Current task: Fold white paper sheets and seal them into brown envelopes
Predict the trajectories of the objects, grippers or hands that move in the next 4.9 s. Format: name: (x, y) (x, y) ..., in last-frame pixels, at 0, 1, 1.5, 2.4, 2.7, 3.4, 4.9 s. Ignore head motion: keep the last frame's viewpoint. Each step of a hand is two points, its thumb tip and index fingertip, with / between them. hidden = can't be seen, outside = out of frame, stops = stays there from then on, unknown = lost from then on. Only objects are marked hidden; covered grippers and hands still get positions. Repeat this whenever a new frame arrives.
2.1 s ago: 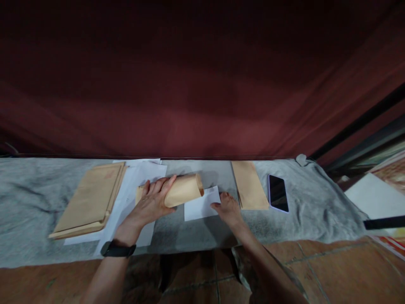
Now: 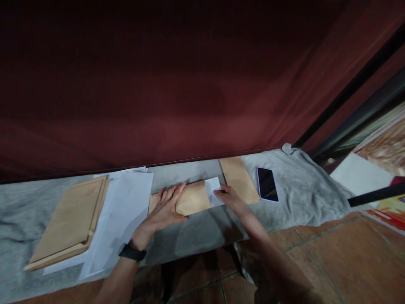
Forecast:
small brown envelope: (182, 199) (186, 200) (186, 199) (189, 191) (192, 200) (193, 198) (189, 202)
left hand: (184, 216)/(184, 184) (188, 218)/(192, 186) (187, 215)/(192, 186) (188, 202)/(186, 194) (187, 208)/(187, 197) (189, 210)/(188, 197) (195, 236)/(204, 228)

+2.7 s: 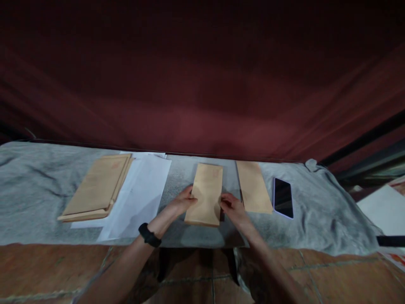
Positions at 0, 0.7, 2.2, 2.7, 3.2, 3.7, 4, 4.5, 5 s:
left hand: (198, 201)/(199, 190) (199, 204)/(200, 190) (203, 229)/(213, 224) (205, 196)/(210, 185) (219, 185)/(221, 174) (216, 206)/(220, 194) (212, 225)/(219, 210) (204, 222)/(214, 215) (200, 217)/(207, 203)
right hand: (220, 202)/(218, 198) (208, 202)/(206, 188) (202, 199)/(198, 187) (200, 224)/(194, 215) (206, 214)/(204, 224) (218, 196)/(215, 210) (216, 202)/(215, 212) (213, 219)/(210, 221) (202, 230)/(204, 212)

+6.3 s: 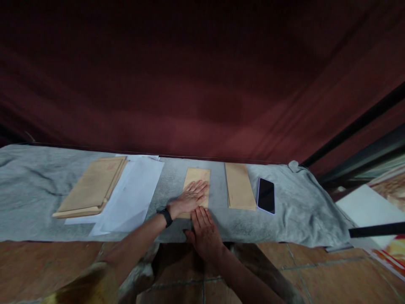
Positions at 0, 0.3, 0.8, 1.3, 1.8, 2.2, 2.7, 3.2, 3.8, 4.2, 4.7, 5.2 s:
small brown envelope: (195, 193) (195, 193) (194, 192) (198, 179) (196, 193) stops
left hand: (204, 197)/(209, 188) (192, 210)/(195, 196) (185, 211)/(182, 194) (198, 197)/(197, 192) (191, 208)/(184, 192) (197, 202)/(199, 193) (207, 184)/(209, 175) (209, 198)/(211, 187) (211, 228)/(215, 211) (215, 248)/(214, 220) (211, 260)/(213, 225) (209, 256)/(207, 230)
right hand: (186, 232)/(190, 213) (187, 230)/(192, 212) (188, 221)/(192, 204) (206, 197)/(201, 188) (204, 207)/(199, 198) (184, 233)/(183, 217) (199, 206)/(192, 220) (224, 190)/(213, 199) (217, 188)/(208, 197) (199, 204)/(195, 194) (198, 192)/(200, 180) (187, 213)/(181, 202)

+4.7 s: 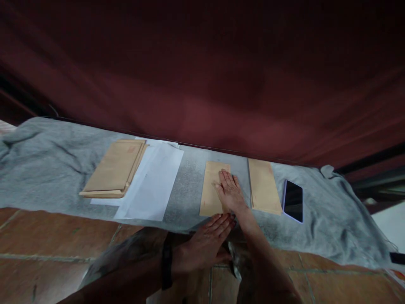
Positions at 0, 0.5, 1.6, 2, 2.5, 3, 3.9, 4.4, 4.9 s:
left hand: (234, 261)/(235, 224) (229, 254)/(227, 227) (224, 240)/(216, 208) (216, 225)/(214, 202) (215, 200)/(217, 186) (229, 192)/(223, 178) (214, 188)/(210, 174) (219, 202)/(221, 186) (235, 233)/(236, 211)
right hand: (218, 186)/(220, 173) (207, 207)/(200, 195) (215, 189)/(219, 176) (215, 195)/(221, 181) (220, 202)/(221, 186) (221, 203)/(219, 186) (227, 202)/(230, 188) (225, 198)/(223, 186) (220, 186)/(220, 176)

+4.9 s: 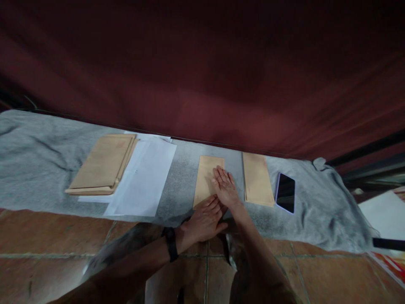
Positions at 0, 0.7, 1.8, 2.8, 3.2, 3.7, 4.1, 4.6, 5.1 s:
left hand: (229, 226)/(230, 204) (223, 224)/(220, 224) (224, 211)/(230, 195) (221, 182)/(223, 170) (222, 175)/(222, 164) (225, 182)/(225, 170) (223, 196)/(228, 180) (227, 214)/(231, 194) (225, 241)/(230, 211)
right hand: (214, 181)/(214, 170) (213, 180)/(216, 168) (205, 212)/(201, 194) (201, 230)/(192, 215) (203, 222)/(194, 222) (208, 216)/(201, 220) (219, 203)/(213, 212) (227, 182)/(220, 184) (218, 181)/(217, 170)

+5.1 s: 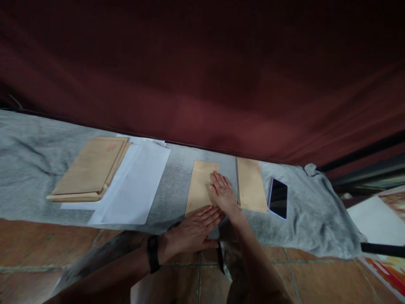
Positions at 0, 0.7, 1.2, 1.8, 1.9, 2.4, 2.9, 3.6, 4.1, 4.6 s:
small brown envelope: (203, 187) (203, 187) (203, 187) (203, 187) (203, 186) (199, 166) (204, 181) (204, 183) (204, 187) (206, 186)
left hand: (218, 249)/(224, 218) (215, 256)/(223, 226) (208, 225)/(215, 219) (208, 218)/(216, 213) (210, 215)/(216, 211) (185, 173)/(178, 177) (198, 194)/(191, 183) (200, 196)/(204, 185) (215, 179)/(215, 167) (208, 192)/(217, 181)
right hand: (212, 187)/(211, 175) (208, 193)/(208, 178) (209, 200)/(199, 198) (221, 188)/(216, 191) (221, 186)/(217, 190) (222, 179)/(215, 181) unknown

